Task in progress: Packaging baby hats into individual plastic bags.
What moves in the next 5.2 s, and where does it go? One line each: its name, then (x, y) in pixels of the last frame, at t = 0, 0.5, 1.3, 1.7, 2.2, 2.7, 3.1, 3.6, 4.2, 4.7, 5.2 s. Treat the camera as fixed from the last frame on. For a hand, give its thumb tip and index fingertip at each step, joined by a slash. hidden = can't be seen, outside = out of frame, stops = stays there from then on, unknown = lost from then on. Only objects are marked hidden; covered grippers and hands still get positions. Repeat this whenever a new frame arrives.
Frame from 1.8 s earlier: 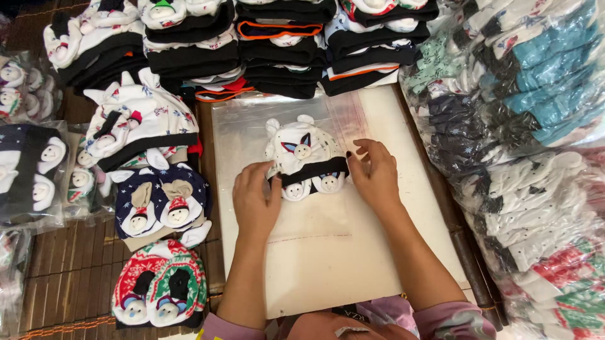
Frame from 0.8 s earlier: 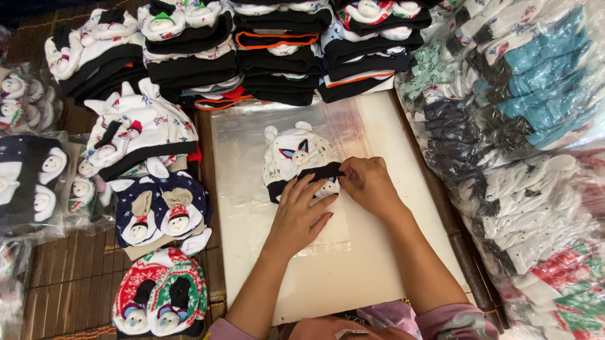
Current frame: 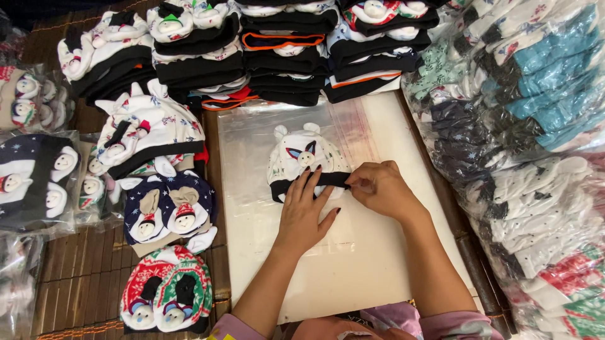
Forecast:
white baby hat with black brim and matching booties: (307, 163) (306, 164) (311, 169) (310, 169) (321, 160) (327, 162) (330, 157) (340, 151) (334, 244) (345, 244) (345, 230)
clear plastic bag: (338, 229) (338, 229) (338, 229) (338, 229) (338, 229) (307, 211) (307, 200) (318, 215) (308, 224) (324, 237) (329, 231)
left hand: (337, 206)/(333, 186) (284, 180)/(266, 178) (307, 191)/(285, 177) (307, 195)/(297, 171) (316, 234)/(305, 199) (302, 259)/(299, 233) (290, 228)/(292, 214) (304, 222)/(289, 186) (297, 231)/(280, 187) (305, 229)/(309, 216) (312, 233)/(316, 212)
right hand: (355, 192)/(354, 188) (331, 175)/(350, 172) (341, 178)/(335, 157) (313, 213)/(320, 177) (339, 176)/(341, 162) (344, 176)/(346, 162) (347, 174)/(348, 160) (359, 164)/(358, 154) (373, 262)/(367, 246) (377, 273)/(369, 256) (368, 257)/(366, 241)

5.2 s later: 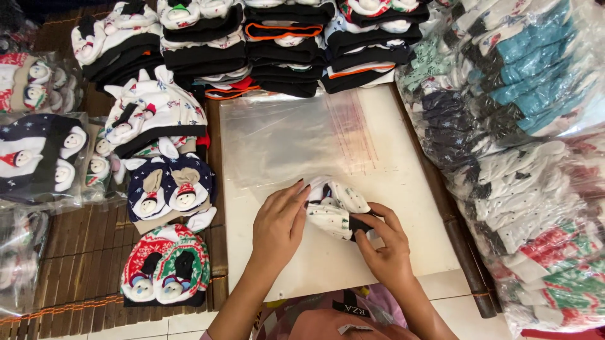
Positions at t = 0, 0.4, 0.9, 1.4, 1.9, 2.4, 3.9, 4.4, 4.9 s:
white baby hat with black brim and matching booties: (336, 209) (334, 195) (314, 195) (312, 198) (310, 187) (309, 191) (320, 189) (318, 165) (320, 185)
clear plastic bag: (320, 205) (322, 193) (314, 192) (306, 193) (309, 188) (308, 192) (320, 195) (318, 165) (322, 212)
left hand: (303, 208)/(308, 188) (330, 224)/(338, 202) (315, 221)/(323, 201) (308, 220)/(316, 202) (312, 228)/(319, 210) (298, 227)/(293, 201) (293, 226)/(285, 199) (275, 164)/(277, 157) (286, 258)/(293, 237)
right hand: (357, 234)/(355, 218) (349, 230)/(350, 210) (332, 231)/(329, 212) (327, 249)/(322, 218) (326, 219)/(333, 194) (327, 243)/(334, 222) (359, 216)/(361, 201) (366, 164)/(362, 162) (378, 247)/(367, 230)

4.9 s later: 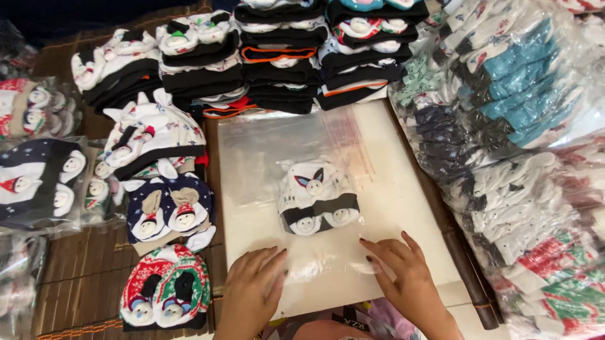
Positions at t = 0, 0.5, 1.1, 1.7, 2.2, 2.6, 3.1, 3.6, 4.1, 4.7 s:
clear plastic bag: (320, 222) (320, 222) (320, 222) (320, 222) (320, 222) (320, 222) (318, 226) (322, 222) (320, 195) (323, 202)
left hand: (283, 275)/(289, 253) (304, 201)/(301, 172) (310, 217)/(300, 185) (308, 222)/(296, 186) (298, 244)/(277, 204) (268, 251)/(272, 247) (274, 261)/(277, 255) (271, 250)/(273, 248) (271, 224)/(271, 221) (281, 245)/(276, 224)
right hand: (373, 261)/(361, 244) (319, 201)/(322, 169) (310, 209)/(319, 176) (321, 217)/(327, 180) (336, 233)/(350, 191) (378, 240)/(373, 239) (371, 240)/(368, 239) (379, 238)/(376, 234) (380, 205)/(384, 206) (372, 231)/(374, 218)

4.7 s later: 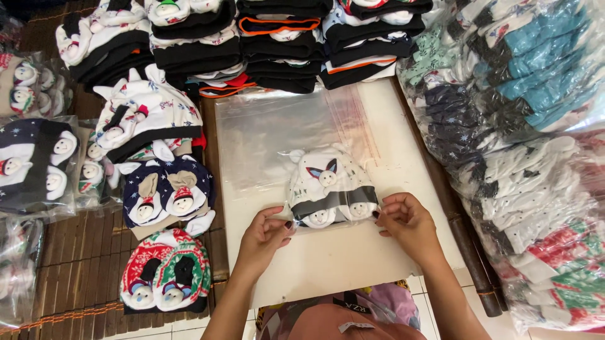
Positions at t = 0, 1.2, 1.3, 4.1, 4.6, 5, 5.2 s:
white baby hat with black brim and matching booties: (330, 188) (339, 197) (339, 196) hidden hidden hidden hidden
clear plastic bag: hidden hidden hidden (288, 138) (291, 141) (297, 171) (303, 211)
left hand: (286, 231)/(281, 210) (292, 205)/(292, 188) (298, 202)/(295, 188) outside/(2, 203) (207, 249)/(202, 224) (262, 235)/(265, 214) (275, 198)/(272, 182)
right hand: (381, 217)/(384, 203) (374, 234)/(376, 217) (374, 235)/(376, 218) (348, 179)/(340, 159) (329, 153)/(330, 142) (341, 190)/(347, 192) (323, 234)/(329, 236)

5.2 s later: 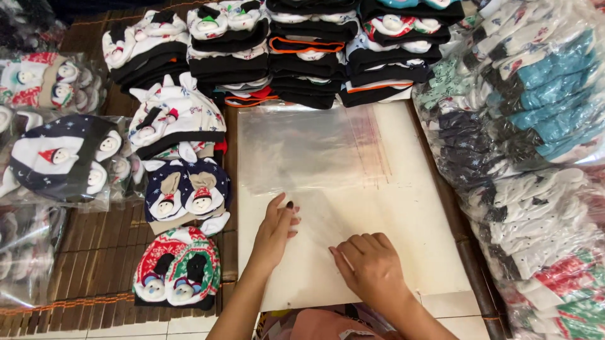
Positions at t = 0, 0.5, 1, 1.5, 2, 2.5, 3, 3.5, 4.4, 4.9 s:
clear plastic bag: (319, 225) (332, 242) (338, 220) (336, 220) (347, 210) (338, 216) (338, 218) (339, 208) (331, 205) (331, 205)
left hand: (289, 211)/(286, 196) (294, 184)/(299, 173) (285, 165)/(297, 166) (286, 168)/(292, 167) (265, 166)/(270, 166) (294, 170)/(284, 155) (289, 169)/(280, 152) (326, 189)/(321, 169) (307, 185)/(302, 168) (307, 185)/(302, 169)
right hand: (335, 249)/(341, 251) (359, 198)/(375, 178) (370, 158)/(366, 158) (371, 161)/(366, 158) (393, 152)/(388, 154) (367, 162)/(361, 166) (369, 159)/(365, 162) (349, 171)/(352, 155) (337, 190)/(338, 169) (329, 189)/(336, 156)

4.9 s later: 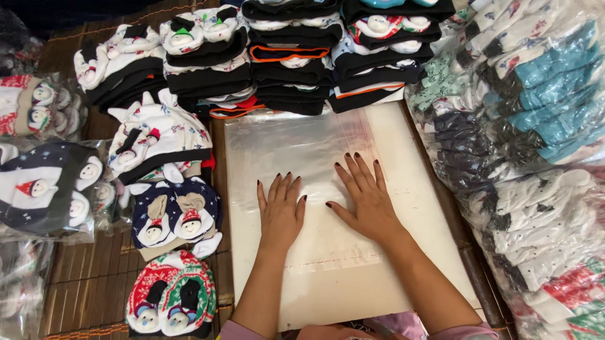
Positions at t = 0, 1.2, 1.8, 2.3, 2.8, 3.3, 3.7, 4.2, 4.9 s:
navy baby hat with white ears and beige brim: (175, 217) (175, 217) (173, 211) (313, 172) (337, 178) (326, 172) (324, 170) (324, 169) (327, 173)
navy baby bootie with snowman face: (192, 219) (192, 219) (200, 222) (279, 205) (355, 188) (401, 155) (320, 195) (328, 195) (336, 197)
navy baby bootie with snowman face: (153, 224) (153, 224) hidden hidden (318, 188) (308, 180) (301, 178) (307, 176) (311, 177)
left hand: (306, 196)/(300, 179) (185, 235)/(189, 215) (138, 195)/(136, 186) (305, 148)/(305, 136) (338, 206)/(326, 179) (315, 192)/(306, 175) (312, 192)/(302, 174) (314, 195)/(305, 170) (317, 197)/(315, 173)
right hand: (329, 201)/(335, 166) (340, 195)/(343, 173) (365, 179)/(364, 162) (375, 177)/(373, 162) (349, 205)/(350, 186) (405, 161)/(412, 161) (323, 211)/(321, 206) (332, 197)/(330, 192) (317, 222)/(325, 194)

